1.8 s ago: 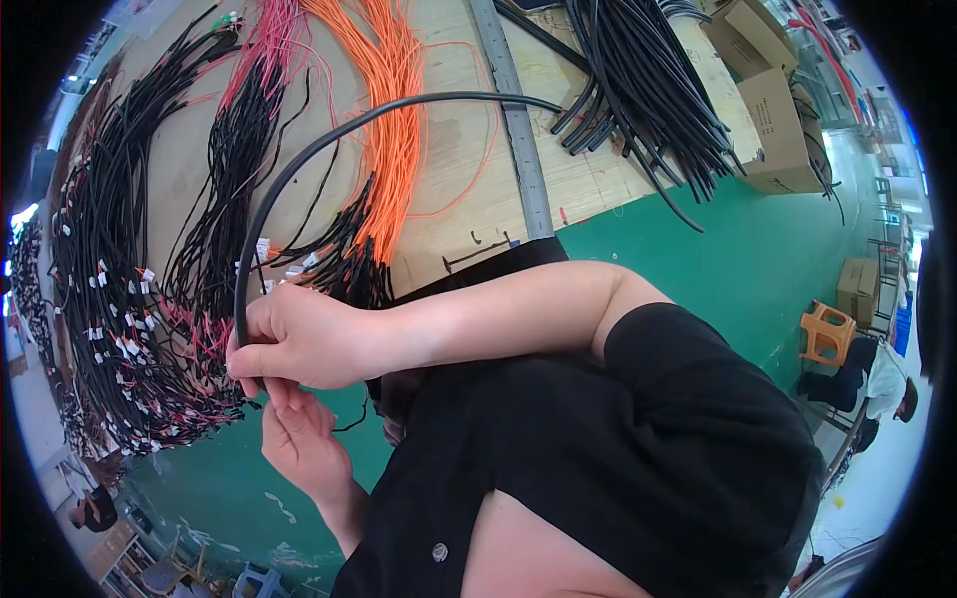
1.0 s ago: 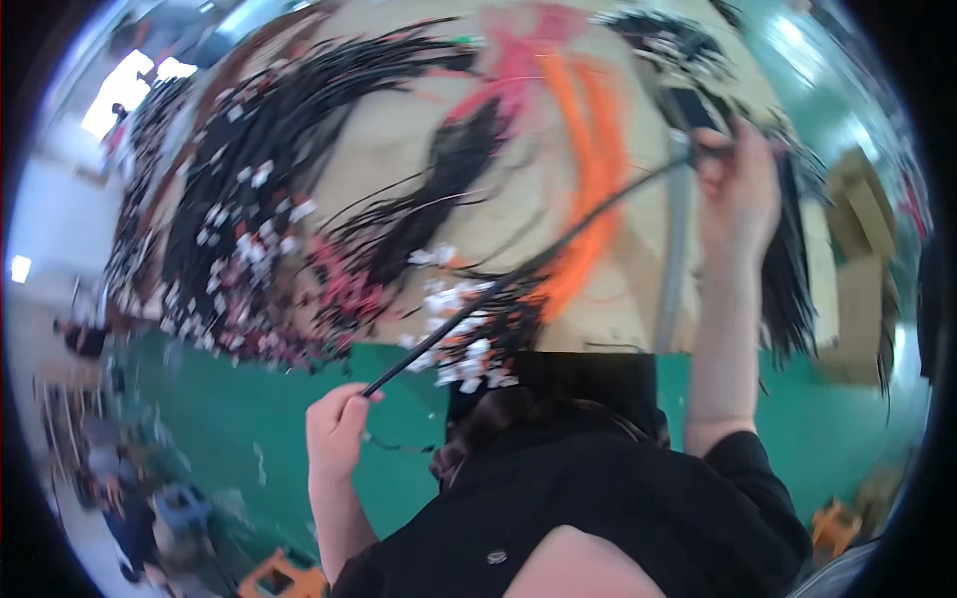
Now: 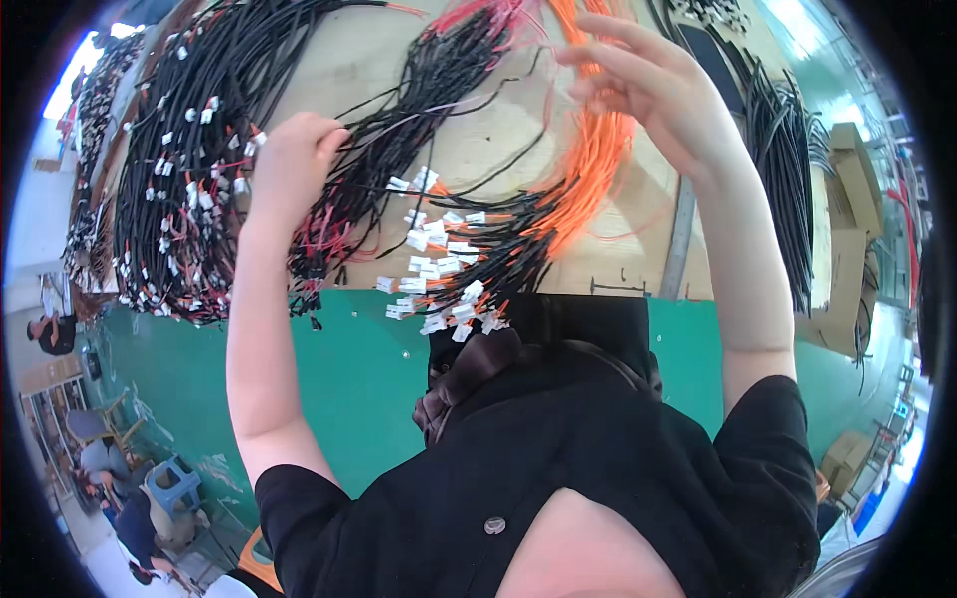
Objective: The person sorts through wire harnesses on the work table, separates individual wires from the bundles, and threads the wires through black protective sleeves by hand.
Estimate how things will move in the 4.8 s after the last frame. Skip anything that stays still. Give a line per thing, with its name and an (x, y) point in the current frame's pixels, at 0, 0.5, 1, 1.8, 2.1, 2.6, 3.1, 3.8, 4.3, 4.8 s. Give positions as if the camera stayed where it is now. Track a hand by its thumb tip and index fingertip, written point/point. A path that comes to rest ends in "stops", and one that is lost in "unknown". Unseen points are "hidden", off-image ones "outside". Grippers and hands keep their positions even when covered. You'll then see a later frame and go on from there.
bunch of orange, pink and black wires: (426, 112) (459, 135) (494, 162) (492, 197) (491, 212) (497, 215) (486, 195) (501, 161) (386, 163) (460, 353)
left hand: (340, 133)/(335, 129) (297, 55)/(296, 57) (466, 180)/(460, 171) (442, 75)/(428, 59) (472, 237)/(459, 230) (477, 242)/(461, 237) (466, 228)/(454, 230) (445, 170)/(435, 185) (160, 357)/(177, 358) (213, 392)/(199, 364)
right hand: (606, 50)/(585, 37) (547, 116)/(535, 101) (523, 148)/(527, 137) (581, 235)/(588, 215) (586, 217)/(587, 213) (618, 212)/(617, 210) (579, 213)/(574, 210) (558, 228)/(560, 200) (558, 80)/(548, 82) (541, 173)/(499, 190)

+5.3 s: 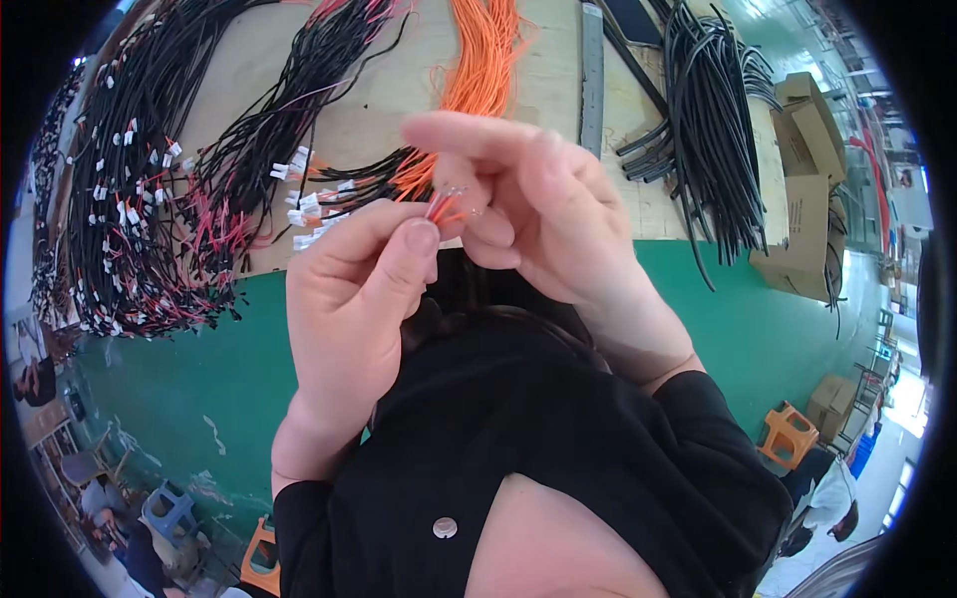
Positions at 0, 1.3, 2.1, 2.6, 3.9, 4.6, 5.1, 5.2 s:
bunch of orange, pink and black wires: (440, 208) hidden (400, 233) (399, 248) hidden hidden (341, 285) (351, 287)
black protective sleeve: hidden hidden (718, 139) (638, 103) (483, 146) (620, 86) (427, 83) (425, 97)
left hand: (423, 229)/(448, 214) (414, 239)/(410, 239) (390, 246)/(401, 232) (393, 263)/(394, 245) (384, 273)/(385, 281) (427, 319)/(445, 337) (343, 323)/(369, 324) (345, 313)/(368, 316)
right hand: (501, 165)/(416, 164) (440, 231)/(440, 226) (727, 113)/(722, 106) (590, 140)/(558, 146) (449, 166)/(415, 189) (536, 118)/(482, 148) (426, 122)/(360, 199) (447, 114)/(373, 178)

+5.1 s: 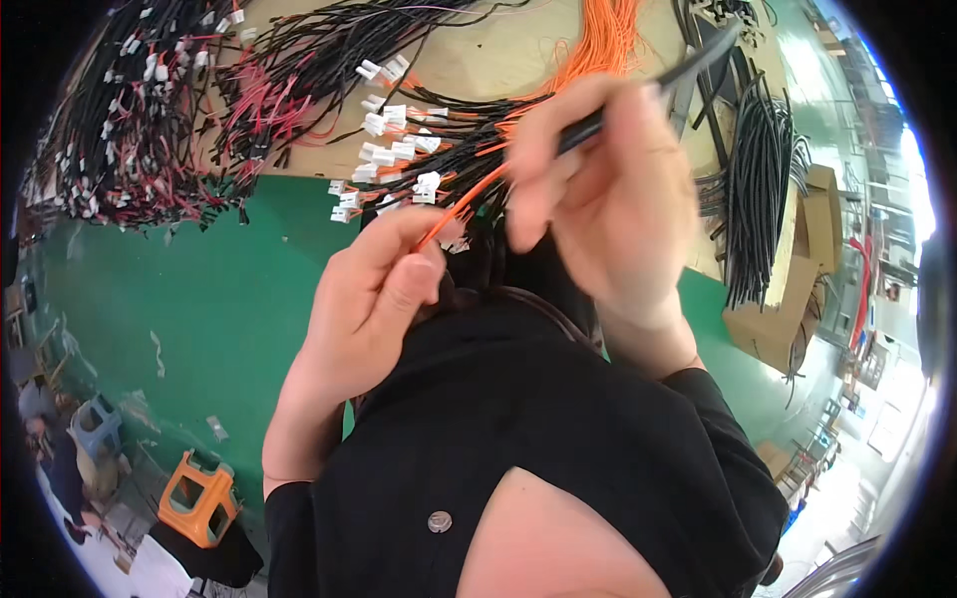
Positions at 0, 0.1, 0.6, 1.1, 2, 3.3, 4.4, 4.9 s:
bunch of orange, pink and black wires: (461, 205) (461, 211) (425, 176) (360, 208) hidden hidden (342, 345) (166, 386)
black protective sleeve: (680, 73) (663, 79) (523, 67) (367, 105) (496, 81) (557, 92) (581, 89) (567, 301)
left hand: (422, 251)/(446, 261) (418, 240)/(438, 252) (401, 214)/(399, 203) (369, 235)/(365, 214) (312, 255)/(326, 251) (367, 260)/(383, 272) (232, 280)/(252, 284) (200, 355)/(205, 346)
right hand: (648, 97)/(553, 125) (663, 101)/(566, 113) (581, 34)/(462, 72) (380, 127)/(350, 169) (320, 231)/(324, 240) (397, 214)/(382, 213) (790, 119)/(766, 83) (860, 251)/(853, 216)

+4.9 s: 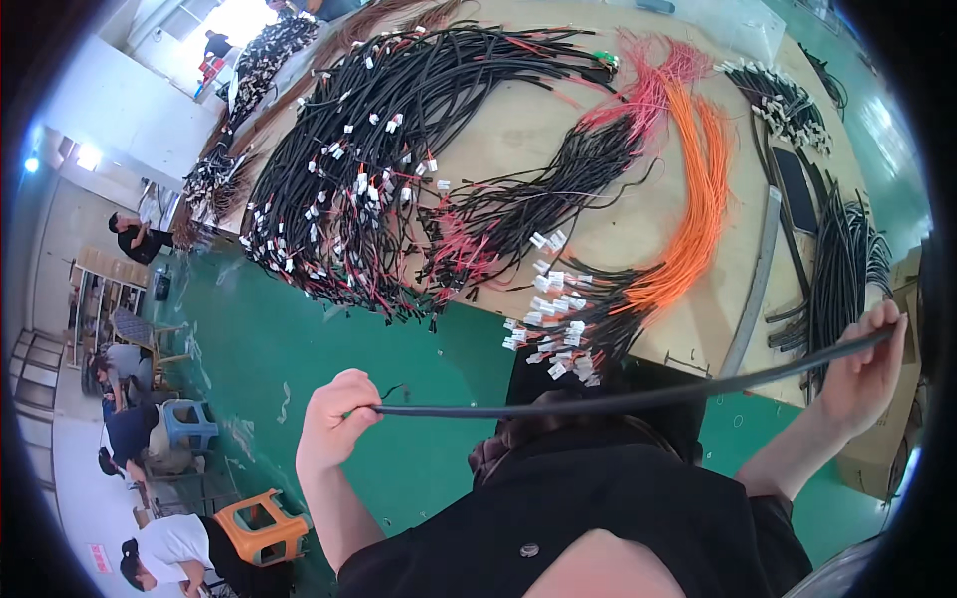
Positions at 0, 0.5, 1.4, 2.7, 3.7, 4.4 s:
bunch of orange, pink and black wires: hidden hidden (594, 198) (627, 278) (596, 272) (502, 296)
left hand: (380, 405)/(379, 404) (247, 224)/(264, 233) (550, 202)/(547, 209) (596, 299)/(591, 287) (529, 301)/(512, 301) (272, 365)/(283, 377)
right hand: (897, 326)/(885, 297) outside (693, 272)/(668, 272) (688, 303)/(679, 294) (657, 221)/(645, 226) (699, 212)/(682, 204)

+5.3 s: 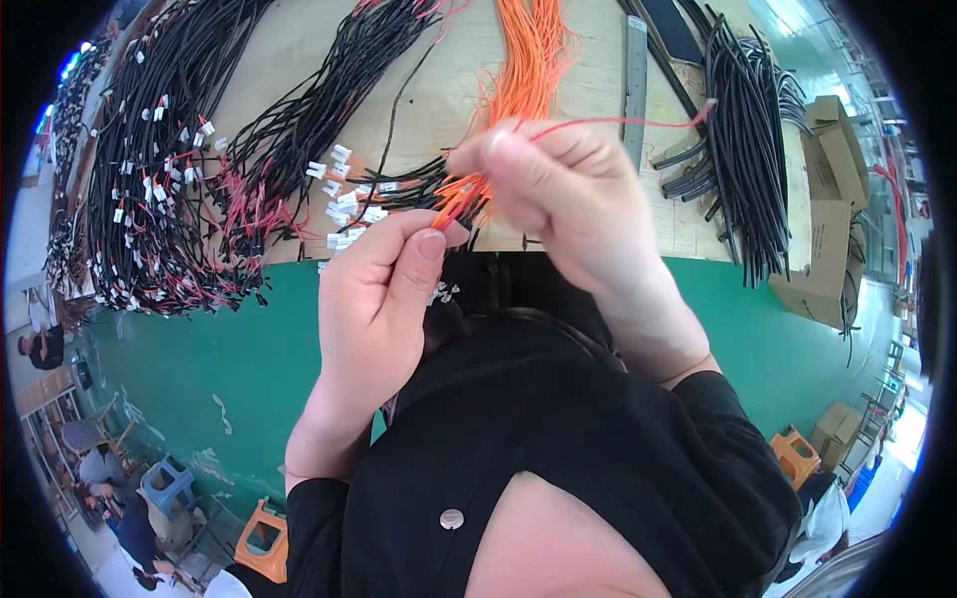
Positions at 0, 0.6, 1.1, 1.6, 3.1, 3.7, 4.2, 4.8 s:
bunch of orange, pink and black wires: (446, 218) (464, 219) (474, 212) (441, 338) (475, 232) (467, 227) (489, 242) (462, 260)
black protective sleeve: hidden hidden hidden hidden (745, 185) (656, 140) (641, 138) (603, 149)
left hand: (437, 231)/(452, 233) (455, 238)/(470, 242) (469, 222)/(480, 225) (483, 224)/(508, 235) (462, 241)/(466, 232) (458, 239)/(452, 227) (478, 251)/(478, 239) (448, 206)/(465, 188)
right hand: (499, 140)/(463, 170) (524, 139)/(510, 171) (497, 193)/(470, 171) (505, 221)/(484, 204) (742, 184)/(717, 173) (630, 146)/(592, 144) (624, 146)/(582, 155) (524, 202)/(498, 209)

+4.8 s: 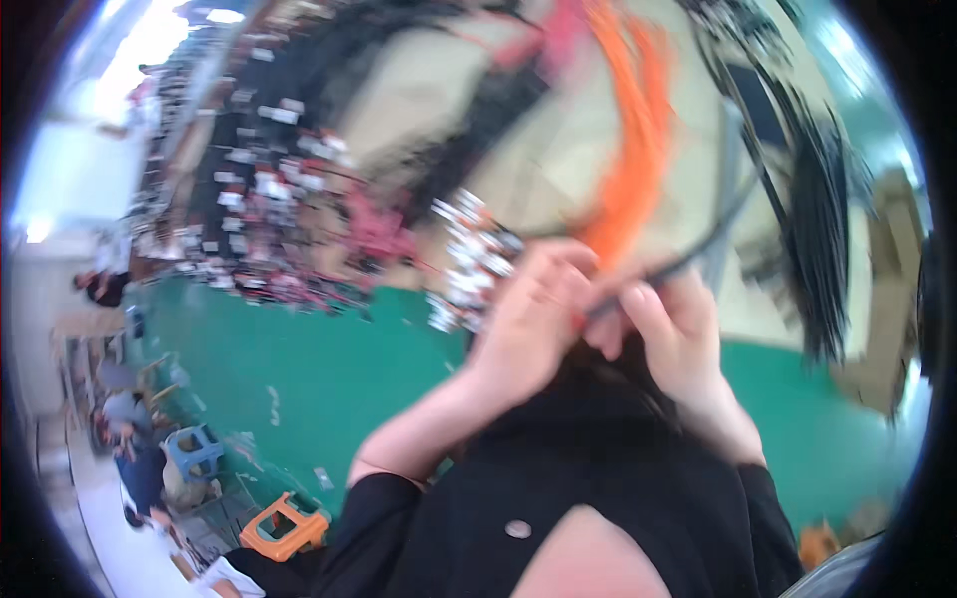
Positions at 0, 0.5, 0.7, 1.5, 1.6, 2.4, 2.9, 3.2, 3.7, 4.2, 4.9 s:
bunch of orange, pink and black wires: (579, 320) (591, 312) (598, 295) (571, 384) (565, 390) (515, 434) (515, 429) hidden hidden hidden hidden
black protective sleeve: (700, 248) (705, 265) (742, 252) (695, 308) (700, 337) (717, 361) (717, 344) (688, 282) (679, 265) (693, 236) (669, 197)
left hand: (578, 275)/(589, 261) (566, 258)/(587, 253) (587, 296)/(603, 309) (575, 389)/(590, 396) (570, 408)/(587, 409) outside outside (548, 360)/(561, 328) (545, 314)/(555, 334) (561, 300)/(552, 253) (551, 311)/(560, 325)
right hand: (636, 283)/(613, 284) (634, 295)/(608, 287) (675, 263)/(647, 264) (661, 319)/(626, 331) (667, 341)/(622, 355) (678, 367)/(635, 380) (672, 355)/(632, 367) (635, 298)/(596, 307) (597, 289)/(569, 302) (633, 253)/(592, 263) (599, 239)/(572, 259)

